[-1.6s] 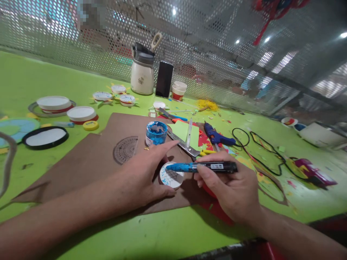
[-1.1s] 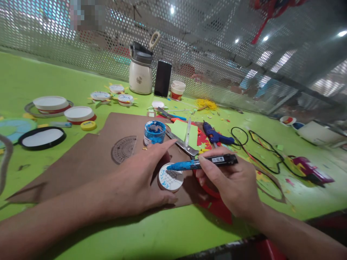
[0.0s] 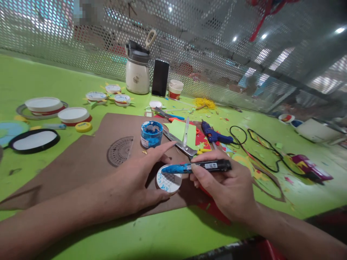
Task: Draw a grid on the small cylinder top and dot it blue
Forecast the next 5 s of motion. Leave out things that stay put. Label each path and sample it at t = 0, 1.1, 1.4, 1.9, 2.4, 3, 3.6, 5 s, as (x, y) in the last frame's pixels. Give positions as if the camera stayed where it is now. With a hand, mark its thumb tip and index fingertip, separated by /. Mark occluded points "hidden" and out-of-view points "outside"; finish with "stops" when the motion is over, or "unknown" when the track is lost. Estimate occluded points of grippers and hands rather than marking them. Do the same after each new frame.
black marker with blue paint-covered tip: (196, 168) (197, 166) (197, 164) (197, 168) (197, 168) (196, 169) (201, 160) (192, 169)
left hand: (166, 189)/(176, 144) (165, 190)/(177, 145) (166, 190)/(177, 146) (167, 190)/(177, 145) (165, 191)/(176, 145) (165, 191)/(178, 144) (170, 200)/(176, 146) (166, 190)/(175, 143)
right hand: (188, 168)/(192, 167) (190, 165)/(192, 168) (190, 163)/(192, 166) (189, 170)/(192, 168) (190, 168)/(192, 167) (189, 170)/(191, 169) (195, 152)/(197, 160) (185, 175)/(182, 172)

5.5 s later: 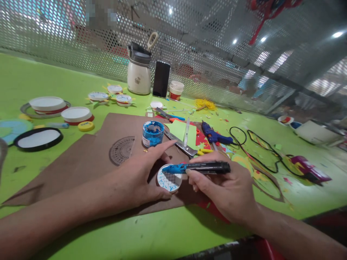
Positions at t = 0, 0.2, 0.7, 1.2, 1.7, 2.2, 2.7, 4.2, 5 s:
black marker with blue paint-covered tip: (196, 168) (193, 171) (195, 170) (194, 171) (201, 163) (199, 164) (203, 160) (158, 114) (162, 112)
small white cylinder with grid and blue dots: (170, 178) (169, 178) (169, 178) (169, 178) (168, 178) (168, 178) (167, 178) (160, 165) (159, 164)
left hand: (166, 190)/(176, 142) (167, 189)/(176, 142) (166, 190)/(175, 143) (167, 189)/(177, 144) (167, 193)/(177, 144) (167, 193)/(177, 144) (166, 190)/(175, 144) (166, 172)/(168, 144) (166, 171)/(166, 139)
right hand: (185, 171)/(189, 169) (182, 175)/(186, 172) (185, 175)/(189, 171) (185, 175)/(188, 172) (191, 165)/(195, 164) (190, 168)/(193, 165) (194, 161)/(197, 159) (148, 116)/(154, 118) (157, 101)/(162, 109)

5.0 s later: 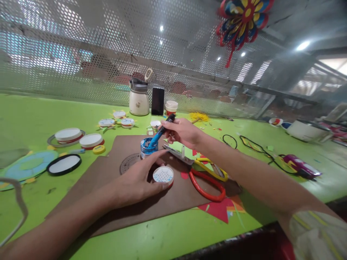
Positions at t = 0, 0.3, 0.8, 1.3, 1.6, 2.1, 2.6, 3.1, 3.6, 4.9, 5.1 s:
black marker with blue paint-covered tip: (162, 131) (168, 126) (193, 150) (187, 164) (185, 165) (187, 163) (182, 161) (183, 159) (183, 161) stops
small white cylinder with grid and blue dots: (163, 176) (163, 176) (166, 179) stops
left hand: (170, 180)/(167, 153) (169, 183)/(168, 153) (170, 189)/(169, 150) (168, 189)/(166, 148) (170, 187)/(168, 148) stops
right hand: (157, 123)/(161, 130) (164, 114)/(172, 125) (191, 142)/(194, 150) (180, 168)/(180, 166) (179, 167)/(179, 166) (181, 163)/(180, 167) (177, 155)/(184, 171) (180, 152)/(185, 165) (179, 154)/(184, 172) (178, 157)/(185, 175) (178, 159)/(184, 176)

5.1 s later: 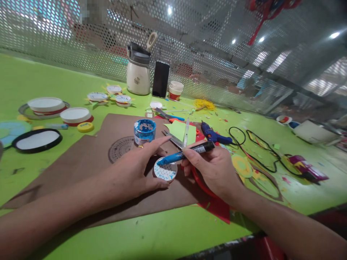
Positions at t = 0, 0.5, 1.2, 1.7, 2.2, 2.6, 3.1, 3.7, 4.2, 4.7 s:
black marker with blue paint-covered tip: (185, 154) (186, 154) (187, 154) (190, 152) (189, 154) (198, 154) (200, 148) (187, 157) stops
right hand: (179, 148)/(184, 168) (180, 147)/(185, 168) (181, 146)/(187, 169) (183, 144)/(187, 166) (181, 149)/(189, 171) (192, 143)/(189, 148) (192, 152)/(193, 148) (177, 164)/(177, 158) (179, 164)/(181, 159) (177, 160)/(178, 160)

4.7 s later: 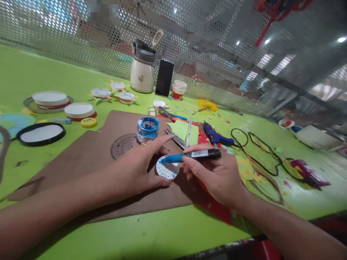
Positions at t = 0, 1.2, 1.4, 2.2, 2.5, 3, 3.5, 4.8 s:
right hand: (180, 159)/(181, 158) (182, 156)/(184, 156) (184, 154)/(187, 157) (186, 158)/(189, 158) (183, 160)/(184, 158) (185, 158)/(187, 159) (185, 161)/(185, 158) (185, 162)/(185, 161)

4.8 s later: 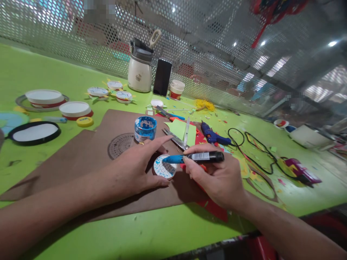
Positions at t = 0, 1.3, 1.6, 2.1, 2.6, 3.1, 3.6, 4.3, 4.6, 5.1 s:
black marker with blue paint-covered tip: (193, 158) (202, 105) (156, 110) (169, 104) (202, 139) (194, 149) (188, 154) (189, 152) (187, 154) (187, 155)
left hand: (168, 178)/(175, 141) (164, 179)/(168, 157) (161, 182)/(168, 148) (162, 182)/(169, 147) (165, 180)/(169, 145) (166, 181)/(169, 144) (166, 182)/(169, 142) stops
right hand: (182, 161)/(182, 160) (199, 96)/(194, 109) (137, 109)/(148, 114) (159, 94)/(167, 105) (204, 127)/(199, 138) (188, 148)/(190, 151) (181, 154)/(181, 154) (183, 154)/(184, 155) (179, 155)/(180, 154) (179, 156)/(180, 155)

